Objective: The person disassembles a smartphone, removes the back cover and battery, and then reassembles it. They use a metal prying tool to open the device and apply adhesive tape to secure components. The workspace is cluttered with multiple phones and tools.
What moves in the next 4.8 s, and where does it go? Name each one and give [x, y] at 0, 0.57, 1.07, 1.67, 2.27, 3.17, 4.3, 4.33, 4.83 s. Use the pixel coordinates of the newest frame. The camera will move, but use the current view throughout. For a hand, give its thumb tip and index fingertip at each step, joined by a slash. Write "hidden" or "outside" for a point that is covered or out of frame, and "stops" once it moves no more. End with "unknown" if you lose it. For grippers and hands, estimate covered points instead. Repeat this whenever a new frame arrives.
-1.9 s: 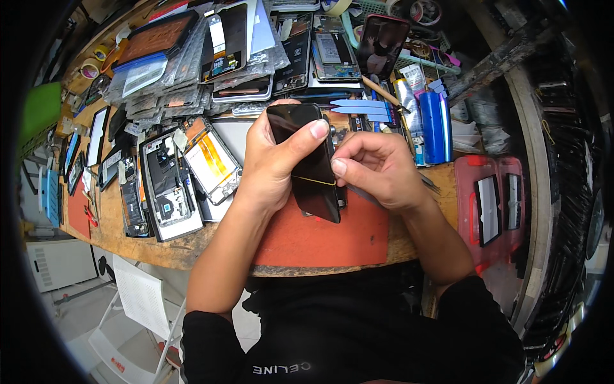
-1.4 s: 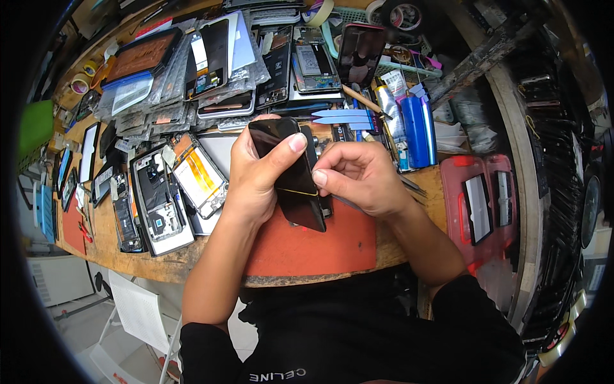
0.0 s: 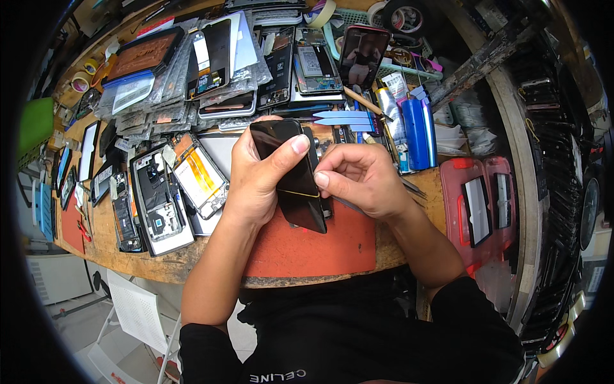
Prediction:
black smartphone with yellow rubber band: [292, 178] [292, 178] [292, 178] [285, 158] [286, 161] [302, 125] [316, 134] [315, 134] [307, 130]
left hand: [303, 140]/[290, 128] [305, 140]/[290, 127] [304, 139]/[291, 127] [253, 120]/[275, 124] [280, 125]/[283, 129] [270, 122]/[254, 93] [254, 131]/[238, 97] [253, 130]/[238, 97] [284, 138]/[244, 83]
right hand: [318, 179]/[318, 179] [319, 179]/[318, 179] [318, 180]/[318, 180] [320, 163]/[286, 165] [322, 151]/[280, 181] [334, 143]/[308, 130] [306, 177]/[339, 128] [306, 177]/[340, 129] [307, 171]/[320, 129]

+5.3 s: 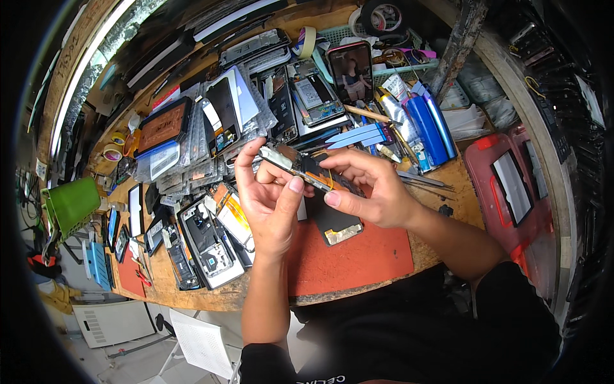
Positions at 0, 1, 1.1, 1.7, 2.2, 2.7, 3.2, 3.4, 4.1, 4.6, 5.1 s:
black smartphone with yellow rubber band: [307, 171] [314, 171] [315, 171] [327, 154] [315, 161] [203, 236] [196, 237] stops
black phone display panel: [333, 213] [333, 213] [333, 213] [333, 213] [333, 213] [333, 213] [333, 207] [326, 200] [320, 175] [124, 374] hidden
left hand: [299, 176]/[256, 137] [296, 180]/[253, 139] [296, 180]/[253, 139] [283, 166]/[262, 144] [296, 178]/[300, 167] [187, 233]/[184, 229] [218, 302]/[221, 301] [228, 299]/[224, 293] [268, 319]/[263, 313] outside/[163, 381] unknown
right hand: [329, 201]/[323, 168] [328, 205]/[328, 159] [328, 205]/[329, 159] [355, 149]/[321, 165] [353, 147]/[325, 153] [331, 171]/[322, 167] [315, 193]/[332, 153] [320, 214]/[322, 152] [360, 173]/[354, 169] [142, 375]/[148, 371] unknown

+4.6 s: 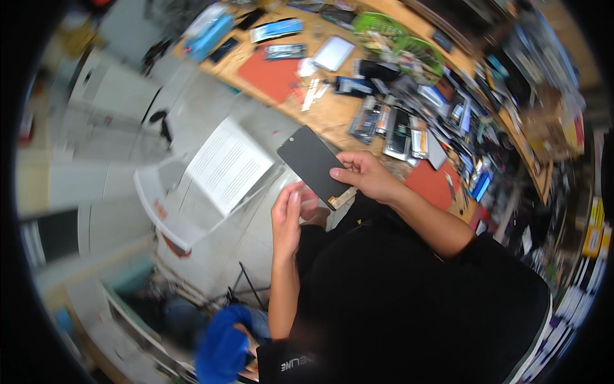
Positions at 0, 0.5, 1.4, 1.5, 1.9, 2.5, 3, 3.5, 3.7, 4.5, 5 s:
black phone display panel: [316, 167] [172, 263] [148, 229] [141, 224] [167, 234] [326, 193] [429, 197] [424, 189] [432, 188] stops
left hand: [295, 194]/[302, 187] [171, 266]/[171, 256] [109, 240]/[107, 242] [110, 234]/[109, 240] [158, 227]/[162, 239] [305, 163]/[306, 155] [345, 139]/[348, 138] [330, 184]/[328, 183] [338, 186]/[334, 184] [383, 230]/[384, 226] [386, 244]/[389, 239]
right hand: [331, 176]/[325, 174] [185, 248]/[197, 257] [179, 230]/[179, 223] [163, 221]/[168, 219] [177, 204]/[181, 201] [335, 173]/[344, 163] [434, 183]/[435, 173] [427, 181]/[425, 175] [438, 193]/[438, 190] [407, 239]/[407, 237] [394, 258]/[398, 251]

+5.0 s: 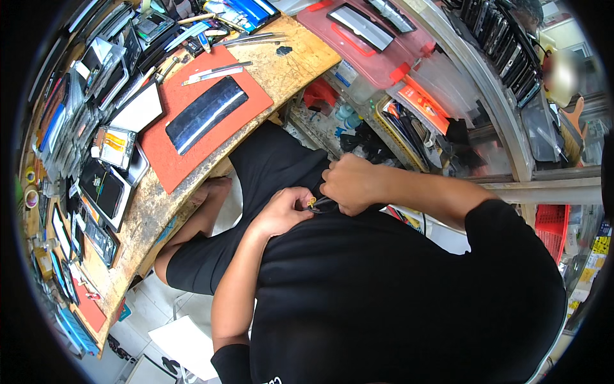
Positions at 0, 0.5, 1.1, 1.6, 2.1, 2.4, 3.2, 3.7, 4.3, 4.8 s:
black phone display panel: [206, 115] [206, 115] [206, 115] [206, 115] [206, 115] [206, 115] [206, 115] [218, 120] [196, 142] [196, 142]
wide roll of clear packing tape: [561, 82] [561, 82] [561, 82] [561, 82] [561, 82] [561, 82] [586, 75] [507, 25] [295, 18] [256, 45]
thin silver craft knife: [220, 69] [220, 69] [220, 69] [220, 69] [220, 69] [220, 69] [220, 69] [220, 69] [230, 72] [200, 61]
flat metal prying tool: [213, 76] [213, 76] [213, 76] [213, 76] [213, 76] [213, 76] [213, 76] [213, 76] [226, 69] [203, 63]
left hand: [313, 216]/[306, 208] [300, 211]/[295, 209] [234, 174]/[233, 170] [192, 171]/[189, 166] [207, 178]/[204, 172] [196, 176]/[190, 175] [203, 172]/[205, 173] [214, 155]/[196, 116] [209, 90]/[216, 71] [165, 125]/[161, 120]
right hand: [346, 204]/[337, 189] [356, 194]/[349, 182] [181, 52]/[183, 51] [189, 6]/outside outside outside [571, 61]/[582, 85] unknown

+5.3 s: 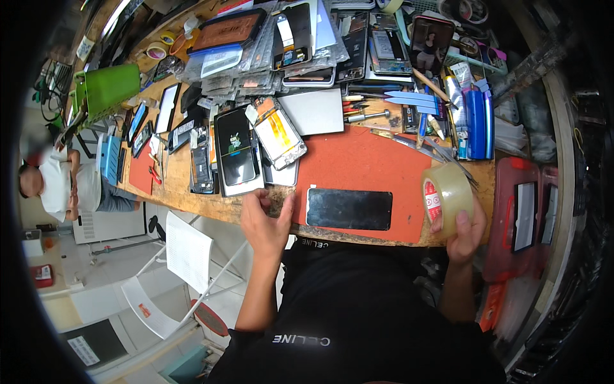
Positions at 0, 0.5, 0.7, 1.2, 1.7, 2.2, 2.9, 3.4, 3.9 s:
wide roll of clear packing tape: [448, 200] [436, 196] [411, 182] [406, 186] [417, 209] [425, 202] [416, 192] [421, 198] [415, 195]
left hand: [292, 193]/[269, 193] [285, 196]/[270, 194] [378, 203]/[365, 155] [391, 211]/[397, 166] [395, 173]/[428, 185] [423, 241]/[415, 166] [413, 199]/[410, 150] [417, 195]/[414, 157] [398, 175]/[418, 161]
right hand: [461, 211]/[448, 189] [441, 212]/[432, 184] [419, 224]/[416, 193] [411, 229]/[404, 188] [423, 254]/[420, 209] [435, 245]/[431, 203] [425, 226]/[423, 186] [431, 229]/[425, 187] [418, 236]/[422, 193]

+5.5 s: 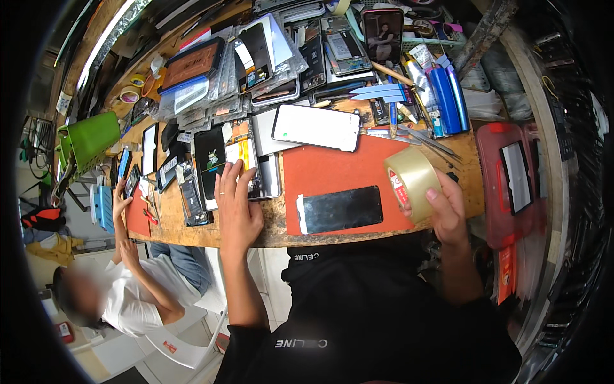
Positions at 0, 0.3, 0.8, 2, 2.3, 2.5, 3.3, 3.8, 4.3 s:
wide roll of clear packing tape: [413, 183] [412, 181] [409, 181] [410, 183] [396, 174] [390, 172] [397, 172] [398, 170] [398, 175]
smartphone with lit white screen: [316, 128] [316, 128] [316, 128] [149, 158] [137, 167] [137, 168] [136, 174] [134, 185] [134, 185]
left hand: [247, 201]/[251, 171] [258, 193]/[249, 177] [271, 180]/[265, 166] [155, 163]/[144, 167] [143, 157]/[133, 157] [268, 176]/[268, 160] [390, 170]/[392, 136] [392, 187]/[401, 175] [404, 205]/[378, 136]
right hand: [428, 188]/[409, 176] [428, 185]/[409, 172] [422, 187]/[403, 176] [419, 184]/[406, 173] [407, 197]/[393, 172] [400, 201]/[388, 173] [404, 201]/[394, 163] [402, 199]/[393, 161] [404, 216]/[394, 179]

